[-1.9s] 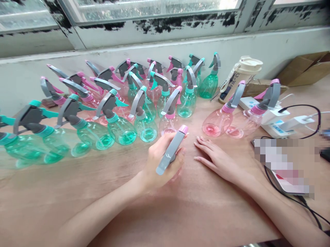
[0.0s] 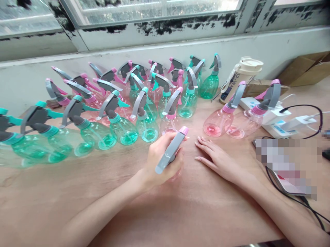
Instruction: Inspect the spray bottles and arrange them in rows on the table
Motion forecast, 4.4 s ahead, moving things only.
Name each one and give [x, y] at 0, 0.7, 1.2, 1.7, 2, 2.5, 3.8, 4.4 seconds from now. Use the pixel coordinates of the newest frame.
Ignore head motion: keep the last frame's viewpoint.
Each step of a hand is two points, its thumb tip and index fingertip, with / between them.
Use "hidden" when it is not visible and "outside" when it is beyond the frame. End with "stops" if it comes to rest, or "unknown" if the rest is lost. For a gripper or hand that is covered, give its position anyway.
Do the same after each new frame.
pink spray bottle with gray trigger head: [173, 159] [179, 156] [179, 153] [199, 125] [198, 116] [197, 112] stops
left hand: [182, 148]/[186, 143] [188, 151]/[188, 130] [183, 155]/[177, 149] [204, 122]/[199, 120] [202, 112]/[199, 112] [204, 136]/[197, 114] [203, 158]/[202, 148] [203, 160]/[205, 151]
right hand: [197, 158]/[194, 143] [197, 158]/[194, 145] [197, 160]/[194, 145] [228, 175]/[219, 159] [237, 176]/[227, 160] [276, 177]/[265, 167] [271, 172]/[302, 155] [282, 175]/[301, 156]

